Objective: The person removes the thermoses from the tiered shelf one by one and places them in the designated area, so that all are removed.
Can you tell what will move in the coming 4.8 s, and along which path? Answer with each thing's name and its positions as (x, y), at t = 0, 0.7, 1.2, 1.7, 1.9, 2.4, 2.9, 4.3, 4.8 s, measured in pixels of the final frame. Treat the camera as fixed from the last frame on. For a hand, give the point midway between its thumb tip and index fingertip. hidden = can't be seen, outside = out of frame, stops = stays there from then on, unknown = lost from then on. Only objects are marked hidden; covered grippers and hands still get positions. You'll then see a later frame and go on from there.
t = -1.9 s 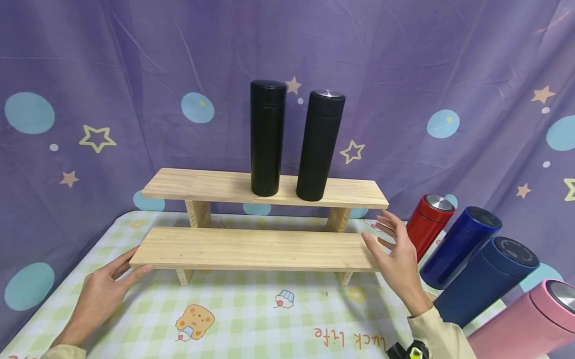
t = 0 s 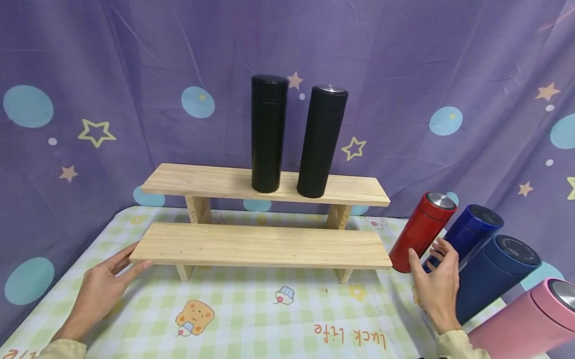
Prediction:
red thermos: (421, 231) (421, 231) (422, 231) (422, 232) (422, 232) (422, 232) (423, 231) (435, 215) (435, 209)
right hand: (420, 245) (417, 239) (414, 236) (414, 234) (414, 234) (414, 235) (414, 234) (424, 220) (423, 215)

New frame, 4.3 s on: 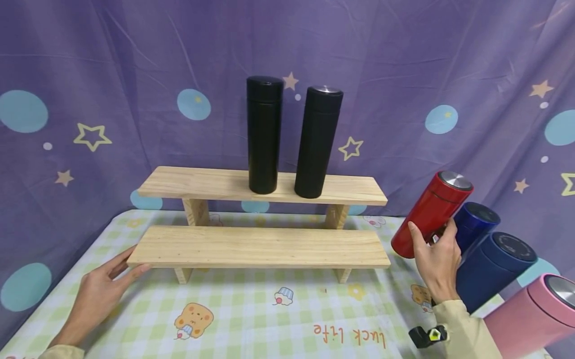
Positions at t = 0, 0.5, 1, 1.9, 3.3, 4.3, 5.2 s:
red thermos: (431, 213) (431, 207) (432, 200) (431, 190) (420, 173) (402, 159) (382, 151)
right hand: (421, 218) (420, 213) (421, 205) (417, 196) (405, 179) (389, 165) (372, 155)

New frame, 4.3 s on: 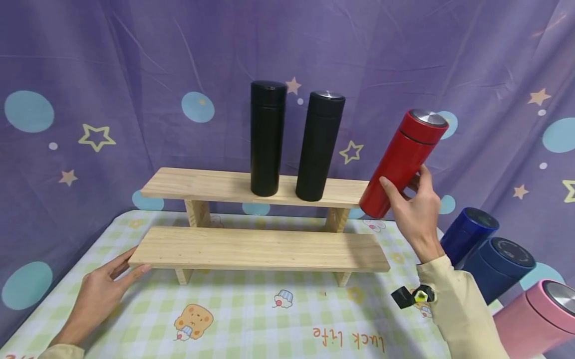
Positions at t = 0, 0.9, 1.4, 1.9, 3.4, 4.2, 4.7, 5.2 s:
red thermos: (402, 164) (383, 155) (376, 151) (370, 151) stops
right hand: (389, 169) (373, 159) (366, 155) (361, 154) (357, 155) (367, 187) (375, 208) (386, 229)

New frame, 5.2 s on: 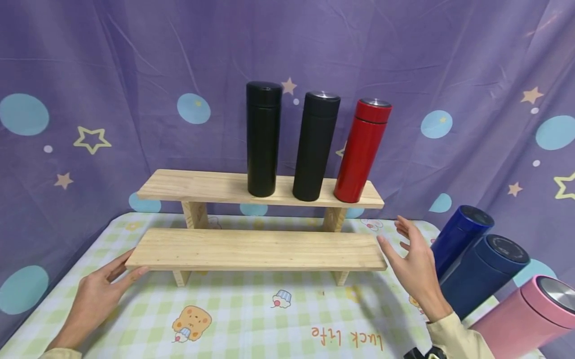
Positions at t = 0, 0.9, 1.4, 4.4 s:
right hand: (382, 227) (396, 258) (405, 275) unknown

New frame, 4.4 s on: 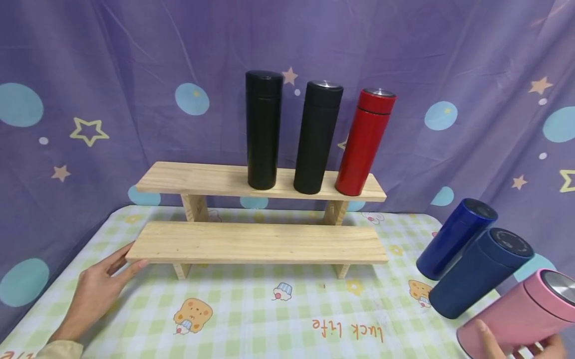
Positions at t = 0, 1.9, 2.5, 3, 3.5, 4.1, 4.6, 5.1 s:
pink thermos: hidden hidden (494, 301) (472, 291) (449, 282) (425, 274) (402, 263) (379, 256)

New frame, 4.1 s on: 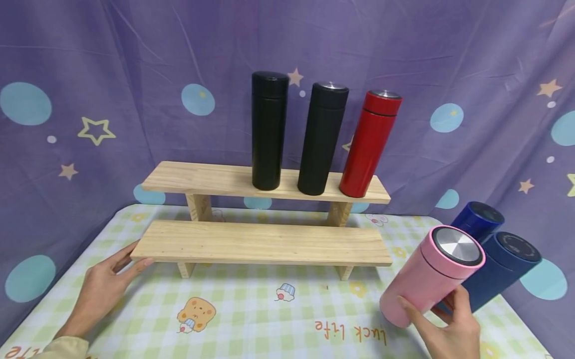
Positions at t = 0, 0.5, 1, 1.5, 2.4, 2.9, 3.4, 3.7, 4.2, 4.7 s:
pink thermos: (429, 277) (406, 266) (383, 258) (360, 251) (329, 239) (312, 233) (300, 226) (294, 220) (287, 212) (278, 208)
right hand: (412, 290) (390, 280) (369, 273) (345, 265) (315, 249) (298, 245) (286, 236) (281, 230) (275, 222) (267, 217)

